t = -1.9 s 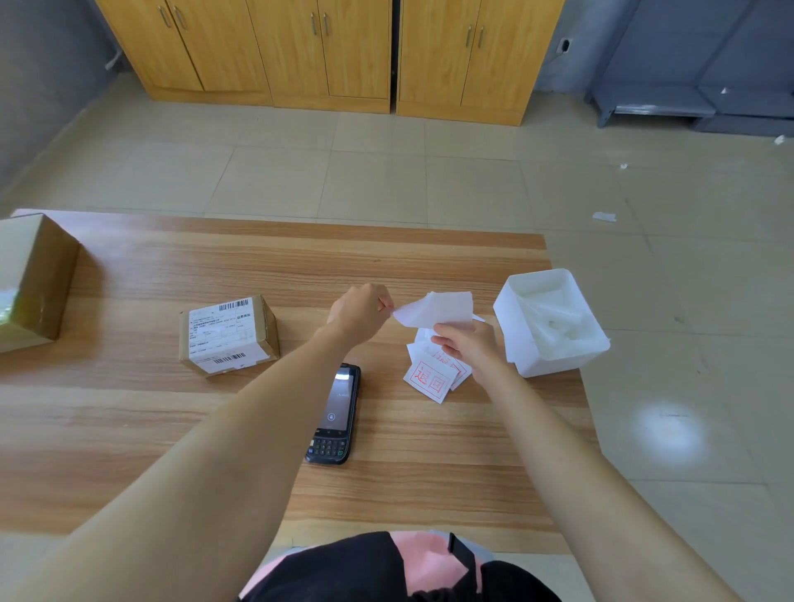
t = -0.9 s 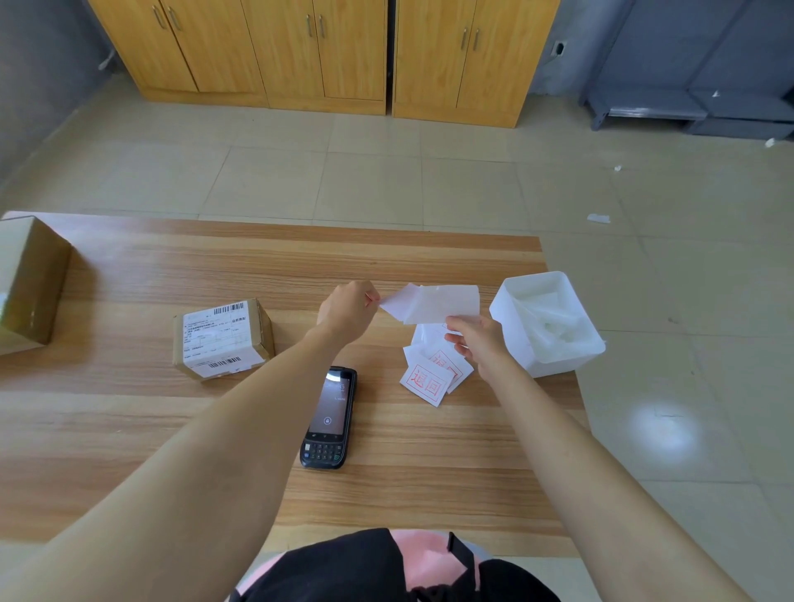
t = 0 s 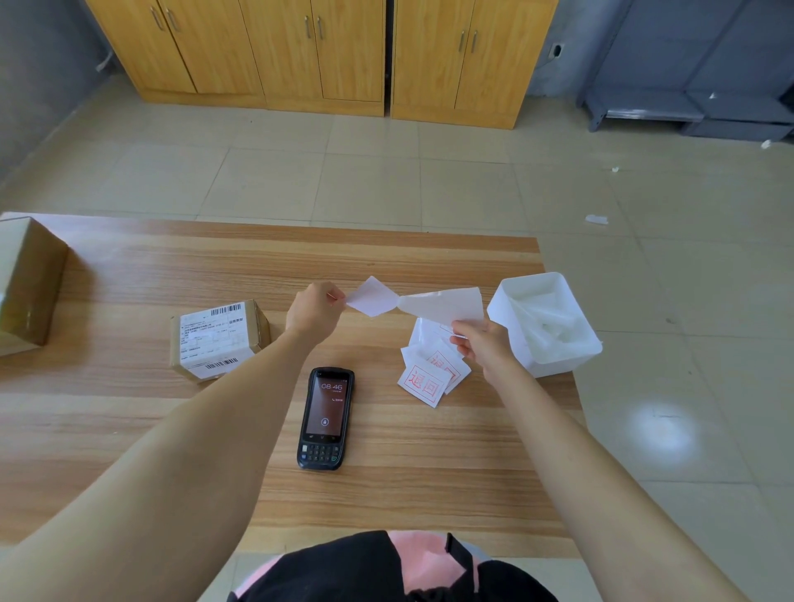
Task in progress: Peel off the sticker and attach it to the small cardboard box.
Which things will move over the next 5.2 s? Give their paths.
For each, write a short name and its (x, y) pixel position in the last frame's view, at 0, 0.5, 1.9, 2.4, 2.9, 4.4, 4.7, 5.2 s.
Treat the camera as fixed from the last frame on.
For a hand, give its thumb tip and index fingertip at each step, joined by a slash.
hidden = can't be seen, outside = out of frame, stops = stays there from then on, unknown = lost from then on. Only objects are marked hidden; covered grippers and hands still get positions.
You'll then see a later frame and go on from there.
white sticker with red characters: (372, 297) (353, 294) (411, 295) (376, 307) (295, 355) (203, 330) stops
white sticker backing paper: (444, 305) (520, 258) hidden hidden hidden hidden hidden hidden
left hand: (338, 299)/(341, 299) (328, 301)/(331, 301) (375, 292)/(379, 290) (335, 314)/(338, 298) (255, 343)/(260, 344) (196, 333)/(185, 332) (198, 337)/(185, 334) (201, 329)/(186, 323)
right hand: (453, 325)/(457, 321) (523, 284)/(523, 281) (447, 280)/(446, 290) (396, 312)/(407, 290) (312, 341)/(311, 325) (244, 322)/(242, 310) (248, 320)/(245, 311) (243, 317)/(249, 292)

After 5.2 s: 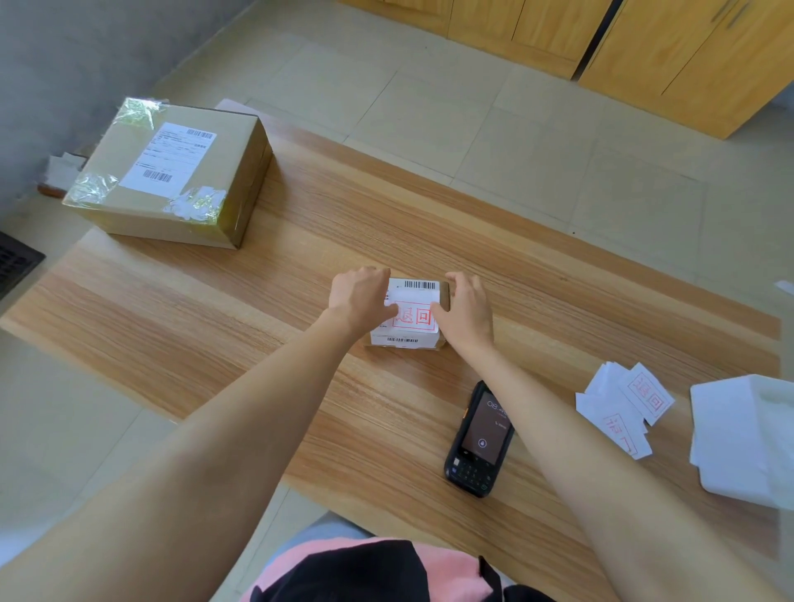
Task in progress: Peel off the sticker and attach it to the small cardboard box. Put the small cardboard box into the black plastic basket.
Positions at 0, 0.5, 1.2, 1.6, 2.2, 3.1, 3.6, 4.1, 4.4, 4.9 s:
small cardboard box: (408, 313) (408, 313) (408, 313) (408, 313) (408, 313) (396, 317) (308, 373) (90, 446) outside outside
white sticker with red characters: (413, 313) (409, 315) (409, 315) (409, 315) (409, 315) (408, 324) (325, 386) (99, 459) outside outside
left hand: (395, 299)/(381, 285) (396, 319)/(407, 281) (401, 329)/(394, 287) (402, 338)/(389, 286) (379, 337)/(362, 268) (318, 362)/(313, 303) (231, 462)/(200, 401) (17, 580)/outside outside outside
right hand: (437, 301)/(449, 274) (411, 319)/(412, 283) (410, 332)/(422, 294) (420, 335)/(440, 292) (418, 340)/(421, 266) (408, 353)/(414, 271) (335, 407)/(315, 313) (136, 470)/(73, 381) outside outside

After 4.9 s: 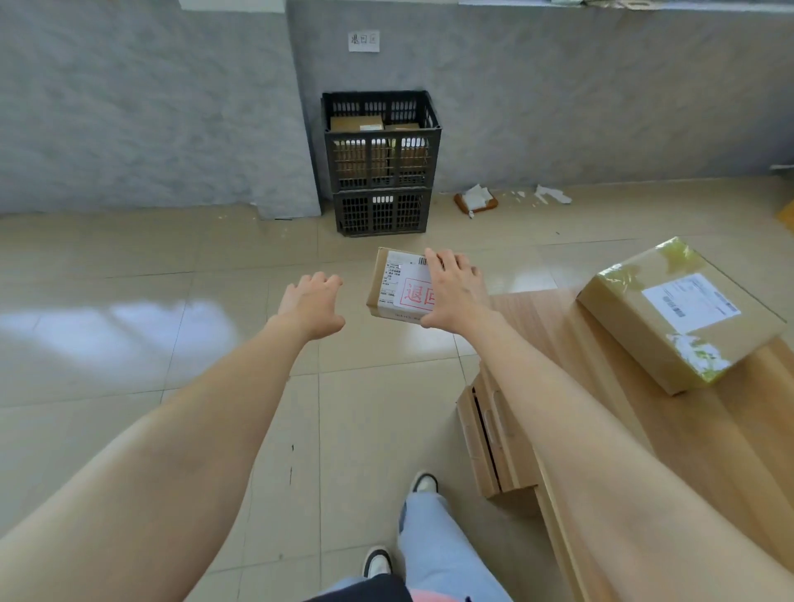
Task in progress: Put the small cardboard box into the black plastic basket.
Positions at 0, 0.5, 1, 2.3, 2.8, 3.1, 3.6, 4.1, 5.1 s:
small cardboard box: (406, 285) (394, 194) (399, 127) (421, 49) (411, 71) (408, 89) (407, 111) (407, 119) (420, 52)
white sticker with red characters: (418, 294) (404, 198) (407, 130) (428, 50) (417, 72) (414, 90) (412, 112) (411, 119) (422, 52)
left hand: (338, 314)/(337, 278) (340, 208)/(340, 184) (353, 134)/(351, 115) (394, 55)/(391, 44) (391, 72)/(388, 62) (387, 88)/(384, 79) (388, 109)/(387, 101) (388, 116)/(386, 107) (403, 42)/(400, 36)
right hand: (418, 317)/(430, 245) (405, 215)/(407, 160) (405, 145)/(409, 98) (429, 59)/(426, 32) (419, 79)/(414, 54) (415, 97)/(412, 74) (414, 118)/(409, 98) (414, 125)/(408, 106) (427, 45)/(427, 34)

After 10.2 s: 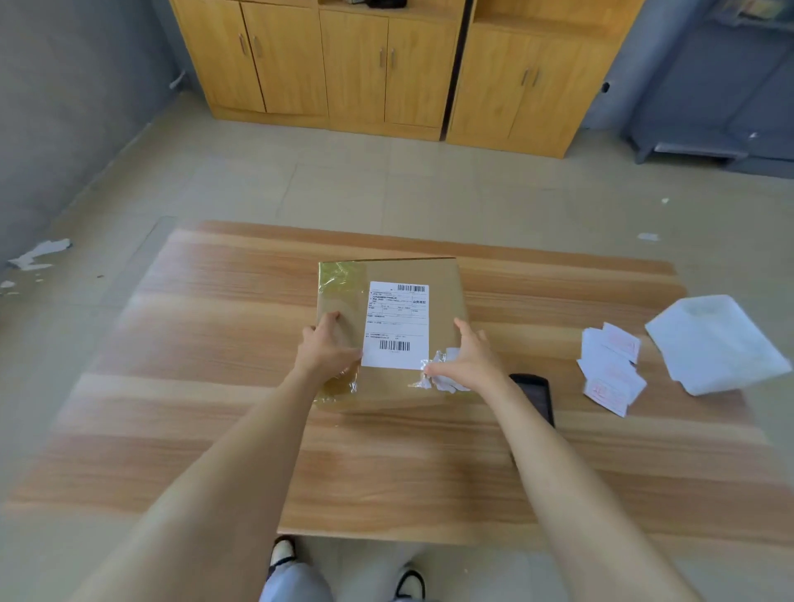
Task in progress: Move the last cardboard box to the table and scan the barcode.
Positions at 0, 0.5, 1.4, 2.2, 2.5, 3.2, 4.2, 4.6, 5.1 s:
large taped cardboard box: (392, 330) (411, 350) (412, 350) (421, 362) (418, 371) (423, 362) (418, 343) stops
black handheld barcode scanner: (535, 400) (535, 400) (527, 415) (494, 357) (459, 403) (432, 506) (547, 425) (526, 422) (517, 426)
left hand: (358, 352)/(338, 312) (387, 389)/(358, 334) (380, 390)/(356, 333) (388, 427)/(364, 343) (387, 449)/(362, 362) (386, 442)/(362, 365) (391, 409)/(363, 330) (392, 392)/(361, 329) (390, 393)/(360, 329)
right hand: (429, 370)/(457, 318) (447, 392)/(472, 340) (505, 435)/(557, 406) (481, 363)/(476, 357) (438, 428)/(447, 409) (408, 543)/(429, 501) (521, 451)/(559, 417) (509, 450)/(539, 413) (503, 457)/(531, 415)

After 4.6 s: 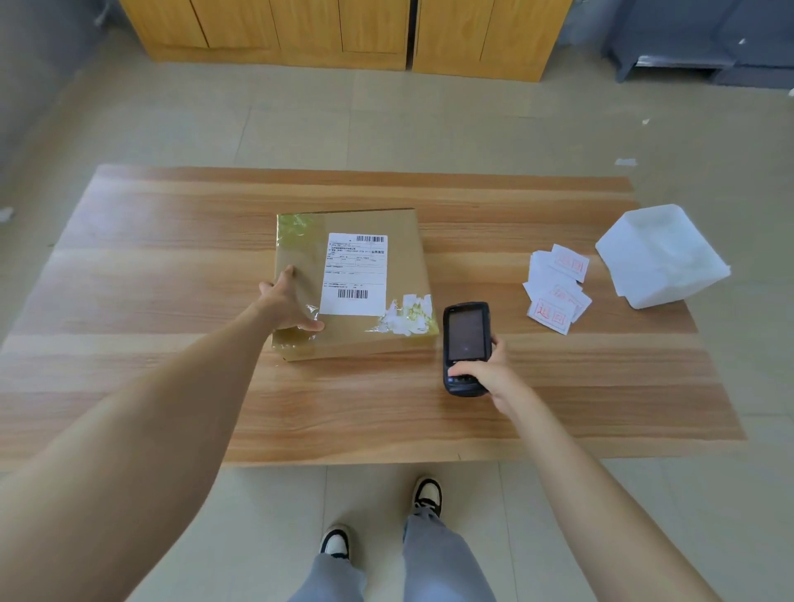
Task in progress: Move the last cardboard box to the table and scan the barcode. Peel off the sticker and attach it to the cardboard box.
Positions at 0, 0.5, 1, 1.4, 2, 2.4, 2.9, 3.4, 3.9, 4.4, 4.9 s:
left hand: (324, 328)/(291, 268) (322, 328)/(290, 267) (323, 329)/(290, 267) (324, 329)/(290, 267) (345, 314)/(318, 263) (426, 293)/(415, 242) (545, 279)/(522, 234) (541, 290)/(522, 256) (538, 307)/(519, 288) (536, 309)/(520, 284) (544, 303)/(524, 284)
right hand: (444, 373)/(480, 338) (442, 381)/(474, 341) (445, 389)/(477, 347) (443, 393)/(466, 362) (463, 365)/(505, 333) (527, 315)/(559, 287) (601, 291)/(614, 259) (579, 300)/(583, 269) (559, 319)/(563, 292) (561, 320)/(561, 302) (574, 303)/(573, 313)

